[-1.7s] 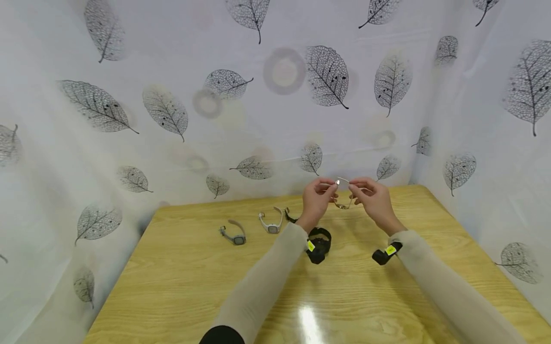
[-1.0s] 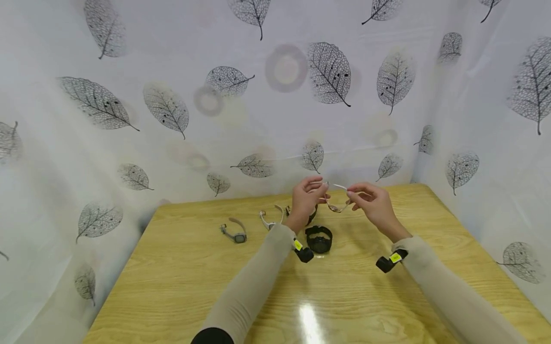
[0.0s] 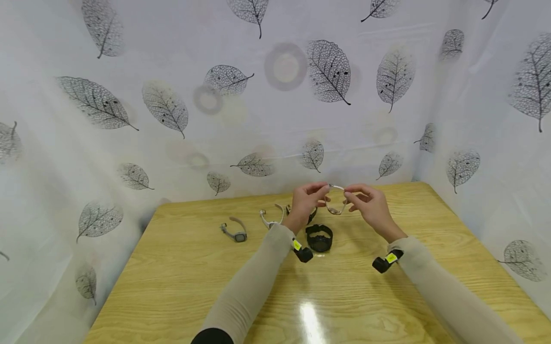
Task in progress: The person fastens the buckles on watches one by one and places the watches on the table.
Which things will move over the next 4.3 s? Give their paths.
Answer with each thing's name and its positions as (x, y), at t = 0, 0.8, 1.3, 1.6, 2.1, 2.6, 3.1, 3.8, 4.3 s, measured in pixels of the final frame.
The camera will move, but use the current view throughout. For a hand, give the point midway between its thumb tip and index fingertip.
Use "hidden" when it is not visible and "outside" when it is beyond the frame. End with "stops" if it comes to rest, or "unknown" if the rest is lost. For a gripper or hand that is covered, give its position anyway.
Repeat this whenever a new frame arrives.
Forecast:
left hand: (330, 186) (332, 191) (331, 190) (331, 191) (333, 193) (334, 197) (330, 195) (333, 200) (335, 199)
right hand: (345, 193) (344, 191) (341, 194) (339, 195) (337, 196) (336, 199) (336, 203) (334, 203) (334, 191)

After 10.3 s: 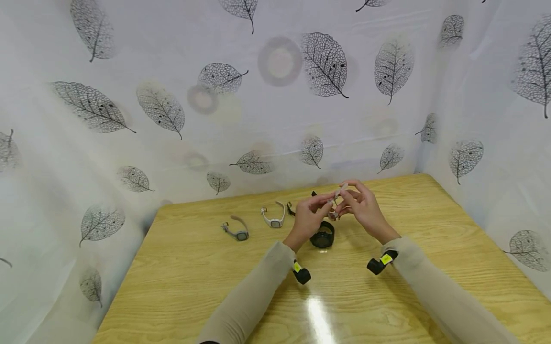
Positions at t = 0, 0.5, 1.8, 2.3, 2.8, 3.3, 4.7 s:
right hand: (341, 189) (341, 189) (340, 191) (337, 194) (336, 191) (335, 191) (331, 200)

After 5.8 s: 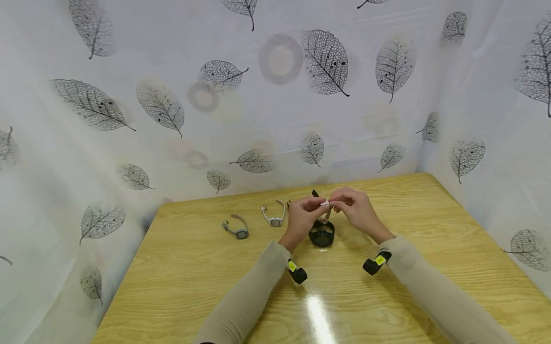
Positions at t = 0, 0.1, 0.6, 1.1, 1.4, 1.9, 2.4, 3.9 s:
light-strap watch with round metal case: (325, 218) (326, 218) (324, 216) (324, 216) (324, 215) (327, 212) (329, 207) (341, 208)
right hand: (330, 202) (330, 202) (329, 200) (329, 197) (331, 197) (333, 199) (334, 198) (341, 200)

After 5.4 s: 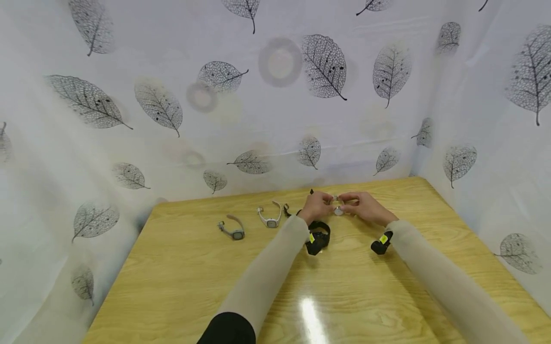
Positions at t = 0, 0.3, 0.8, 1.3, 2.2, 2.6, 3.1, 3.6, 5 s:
slim black watch: (296, 213) (296, 213) (296, 213) (296, 213) (295, 218) (298, 217) (299, 217) (297, 217) (306, 203)
left hand: (335, 203) (329, 198) (309, 191) (296, 194) (293, 208) (296, 211) (296, 213) (293, 206) (299, 192)
right hand: (340, 202) (338, 198) (331, 192) (319, 193) (307, 202) (307, 205) (309, 203) (308, 202) (319, 177)

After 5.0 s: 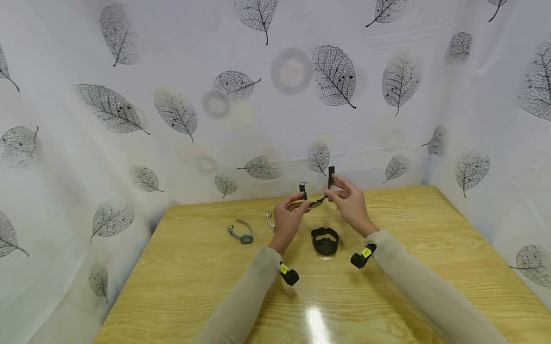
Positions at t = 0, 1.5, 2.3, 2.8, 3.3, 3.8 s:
slim black watch: (316, 204) (315, 214) (316, 219) (315, 222) (319, 223) (319, 226)
right hand: (328, 182) (330, 189) (327, 198) (324, 202) (323, 205) (322, 207)

